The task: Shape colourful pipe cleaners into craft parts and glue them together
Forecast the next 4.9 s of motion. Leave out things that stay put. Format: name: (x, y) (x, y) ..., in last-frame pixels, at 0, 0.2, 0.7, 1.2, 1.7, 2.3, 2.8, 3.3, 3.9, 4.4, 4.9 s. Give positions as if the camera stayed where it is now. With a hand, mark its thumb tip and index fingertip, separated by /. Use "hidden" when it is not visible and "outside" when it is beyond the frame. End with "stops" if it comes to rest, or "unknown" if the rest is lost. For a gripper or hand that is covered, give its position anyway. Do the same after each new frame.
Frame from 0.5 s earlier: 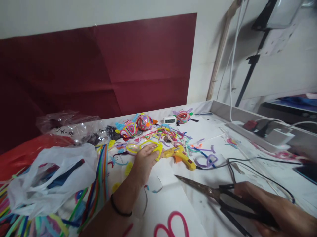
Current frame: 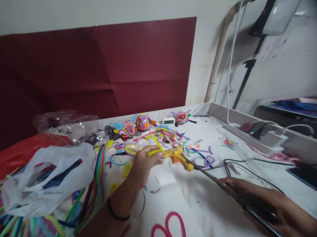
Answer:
large black-handled scissors: hidden hidden (229, 189) (230, 192) (225, 194) (223, 198) (223, 193) (231, 200) (243, 209) stops
yellow pipe cleaner craft piece: (156, 151) (158, 153) (161, 158) (163, 160) (165, 162) (167, 164) (167, 163) (160, 156) (171, 150) (162, 157) (169, 150)
left hand: (164, 152)/(160, 148) (166, 154)/(162, 151) (172, 162)/(169, 159) (175, 166)/(167, 151) (178, 169)/(169, 151) (180, 171)/(170, 153) (179, 169)/(170, 153) (162, 150)/(162, 147) (169, 146)/(160, 135) (159, 156)/(160, 148) (156, 142)/(158, 144)

